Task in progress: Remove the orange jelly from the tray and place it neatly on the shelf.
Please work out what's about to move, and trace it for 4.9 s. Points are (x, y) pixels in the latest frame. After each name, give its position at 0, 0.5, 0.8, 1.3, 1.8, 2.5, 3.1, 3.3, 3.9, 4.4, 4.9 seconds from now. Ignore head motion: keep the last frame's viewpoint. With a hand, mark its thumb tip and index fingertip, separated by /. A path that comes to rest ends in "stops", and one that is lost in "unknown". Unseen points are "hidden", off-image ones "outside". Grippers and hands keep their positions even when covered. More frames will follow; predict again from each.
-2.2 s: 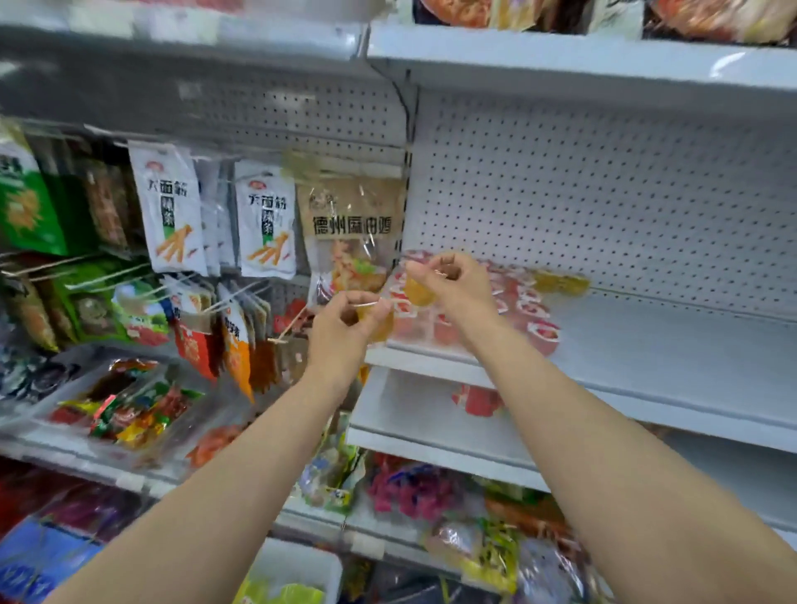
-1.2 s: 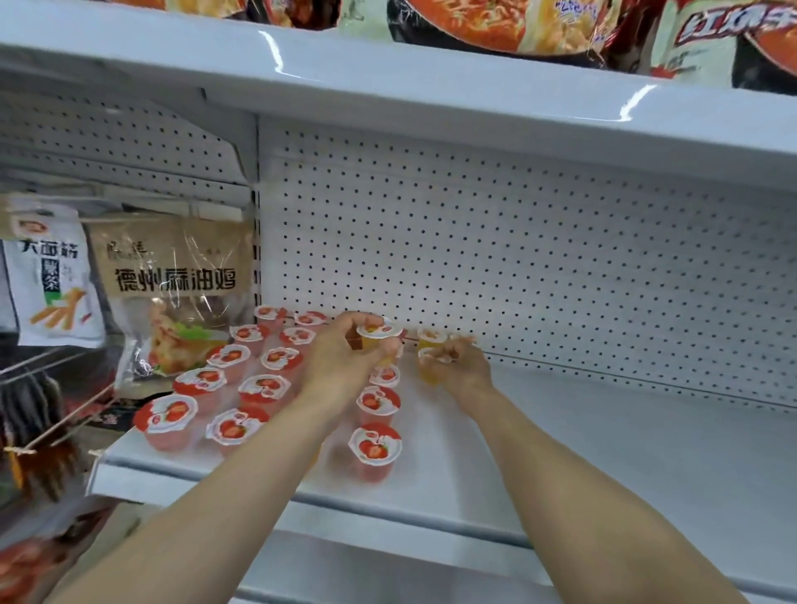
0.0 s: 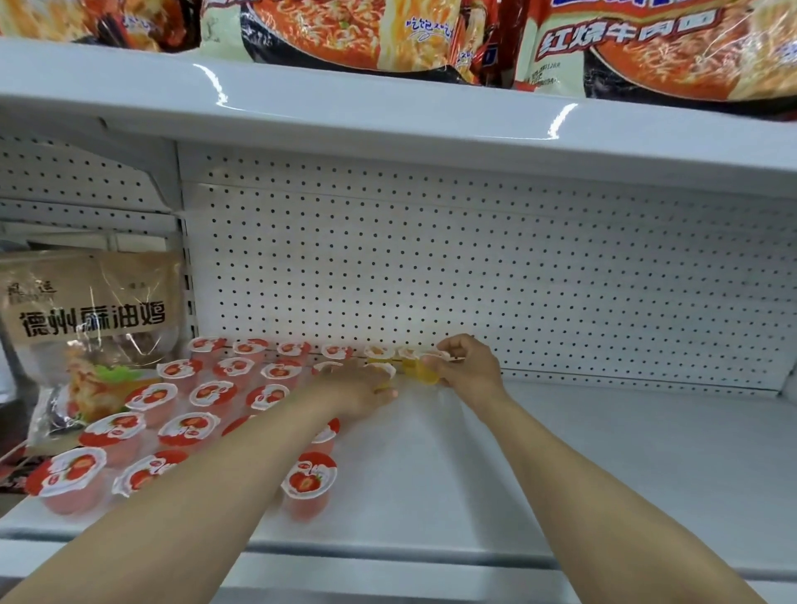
orange jelly cup: (430, 366) (419, 379) stops
left hand: (396, 387)/(392, 369) (395, 395)/(379, 394) (397, 395)/(389, 380) (281, 329)/(273, 292) outside outside outside outside outside outside outside
right hand: (422, 359)/(436, 352) (412, 376)/(423, 368) (411, 374)/(426, 365) (323, 311)/(343, 292) outside/(11, 310) outside outside outside outside outside outside

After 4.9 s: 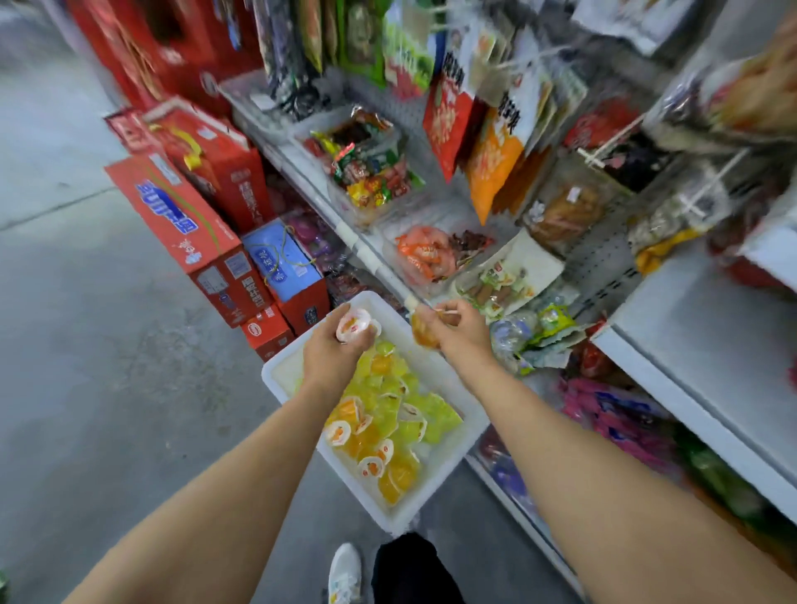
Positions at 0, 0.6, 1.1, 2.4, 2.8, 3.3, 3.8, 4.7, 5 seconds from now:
orange jelly cup: (427, 328) outside hidden outside stops
orange jelly cup: (355, 328) outside hidden hidden hidden outside outside hidden hidden
left hand: (373, 329)/(353, 307) outside unknown
right hand: (417, 307)/(432, 313) outside unknown

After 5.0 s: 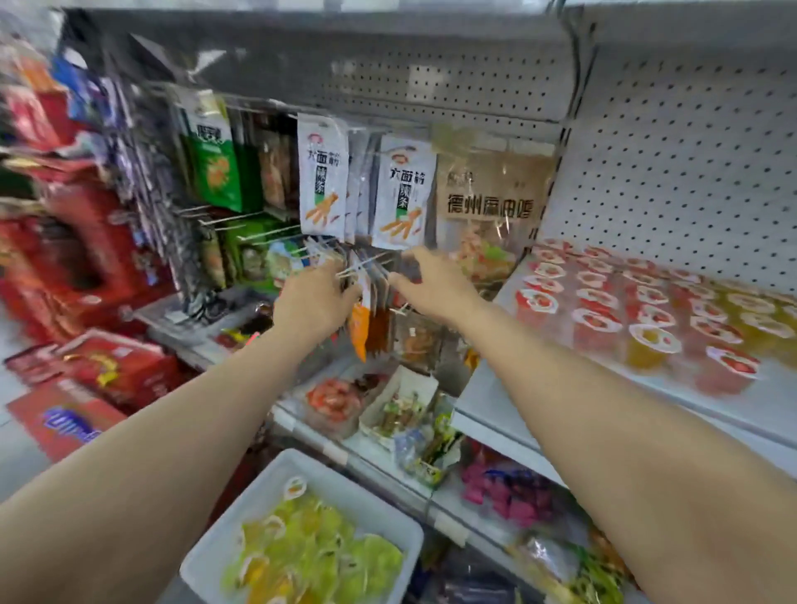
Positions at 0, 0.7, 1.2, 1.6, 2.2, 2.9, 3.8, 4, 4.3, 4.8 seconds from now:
orange jelly cup: hidden hidden (294, 587) (293, 593) (313, 547) (310, 544) (311, 455) (332, 402) (386, 315) (707, 230)
orange jelly cup: hidden hidden (270, 602) outside outside outside (288, 508) (305, 466) (349, 376) (567, 304)
left hand: (358, 282)/(342, 268) (287, 528)/(270, 526) (267, 593)/(250, 599) (265, 595)/(248, 596) outside outside (278, 509)/(277, 519) (297, 463)/(292, 474) (353, 389)/(349, 360) (583, 299)/(568, 277)
right hand: (389, 272)/(405, 257) (321, 517)/(331, 511) (278, 575)/(285, 562) (278, 592)/(291, 569) (298, 544)/(301, 543) (303, 528)/(305, 523) (309, 439)/(308, 431) (332, 386)/(331, 383) (387, 298)/(394, 299) (701, 210)/(720, 206)

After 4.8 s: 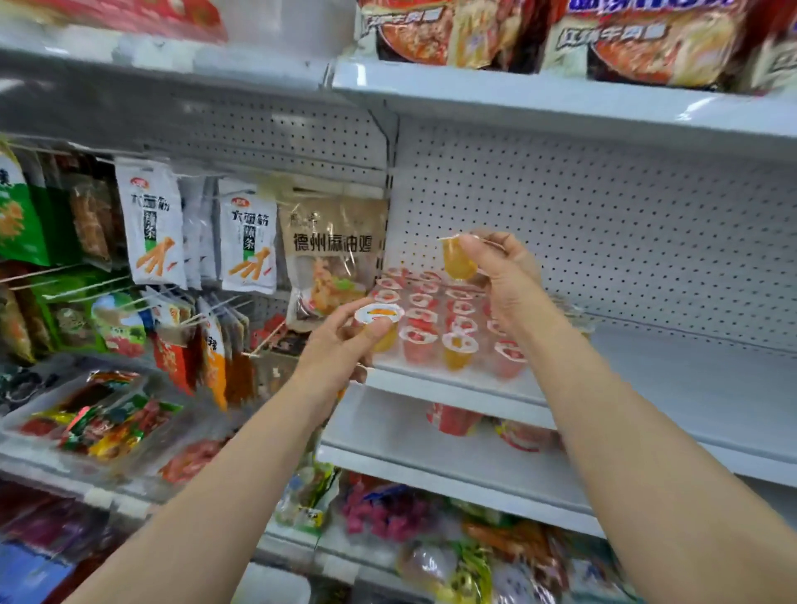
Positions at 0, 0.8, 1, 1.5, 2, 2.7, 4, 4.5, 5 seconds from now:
orange jelly cup: (460, 255) (547, 343) stops
orange jelly cup: (379, 324) (530, 309) (540, 310) (612, 316) (613, 339) (599, 350) (579, 351) stops
left hand: (386, 318)/(378, 301) (537, 311)/(518, 292) (547, 311)/(517, 296) (604, 302)/(596, 313) (574, 361)/(563, 335) (572, 360)/(558, 336) (206, 315)/(188, 295) (128, 499)/(114, 492) outside
right hand: (459, 241)/(471, 237) (540, 342)/(552, 326) (537, 342)/(551, 327) (614, 302)/(598, 303) (591, 334)/(605, 327) (582, 345)/(595, 335) (238, 305)/(256, 280) (174, 474)/(182, 458) outside

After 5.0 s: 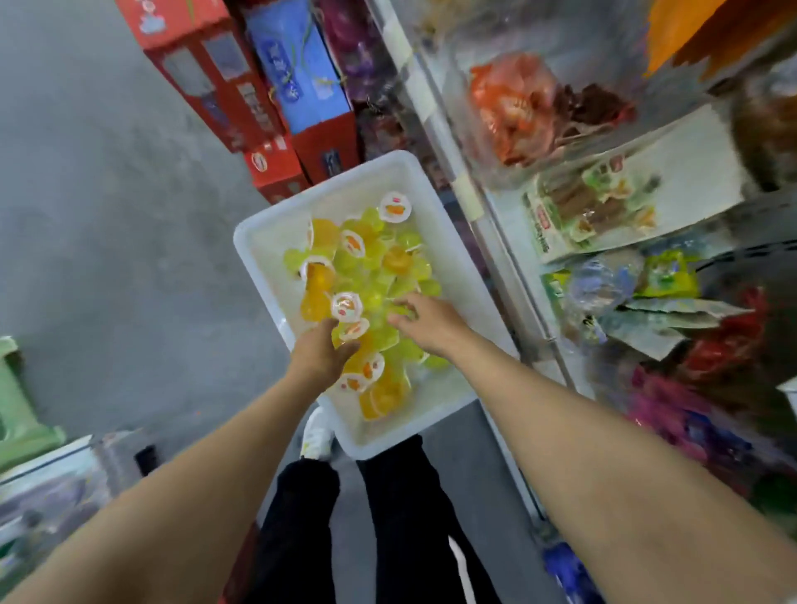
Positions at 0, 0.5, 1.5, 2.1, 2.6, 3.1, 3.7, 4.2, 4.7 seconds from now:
orange jelly cup: (355, 333) (351, 336) (396, 307) (424, 319) outside hidden hidden hidden hidden
orange jelly cup: (316, 305) (316, 305) (320, 308) (337, 315) (691, 401) hidden hidden hidden hidden
left hand: (357, 342)/(334, 323) (322, 327)/(310, 312) (344, 299)/(311, 319) (364, 326)/(333, 304) (769, 457)/(703, 335) unknown
right hand: (387, 317)/(396, 303) (347, 341)/(354, 333) (390, 304)/(401, 298) (411, 298)/(422, 297) unknown

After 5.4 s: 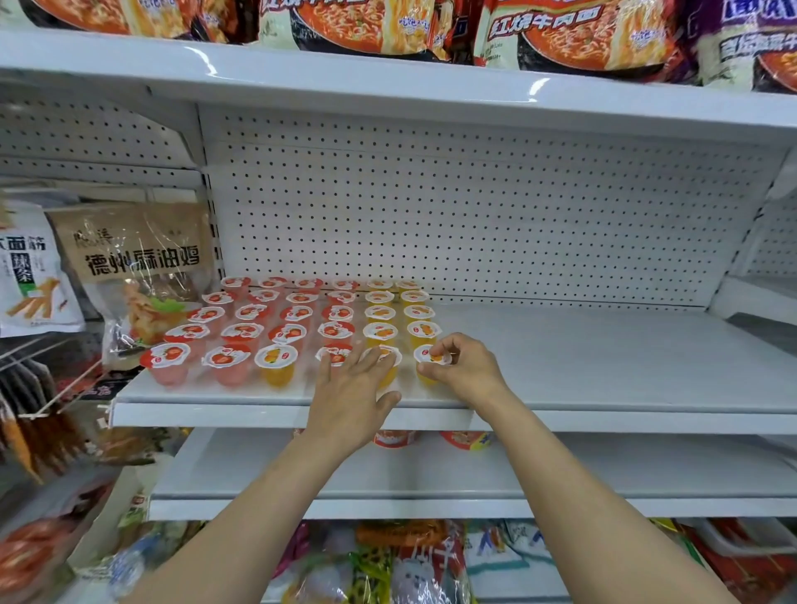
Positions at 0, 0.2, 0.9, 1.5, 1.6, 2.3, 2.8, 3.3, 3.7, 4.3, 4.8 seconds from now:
orange jelly cup: (430, 362) (430, 362) (398, 379) hidden hidden hidden hidden hidden hidden hidden hidden
orange jelly cup: outside outside outside outside outside outside outside outside outside outside (289, 257)
orange jelly cup: hidden hidden hidden hidden hidden hidden outside outside outside outside (236, 318)
left hand: (399, 383)/(395, 345) (400, 383)/(395, 346) (229, 301)/(212, 258) outside outside outside outside outside outside outside (250, 304)/(248, 304)
right hand: (417, 362)/(431, 353) (419, 364)/(431, 353) (272, 287)/(293, 251) outside outside outside outside outside outside outside (282, 238)/(290, 238)

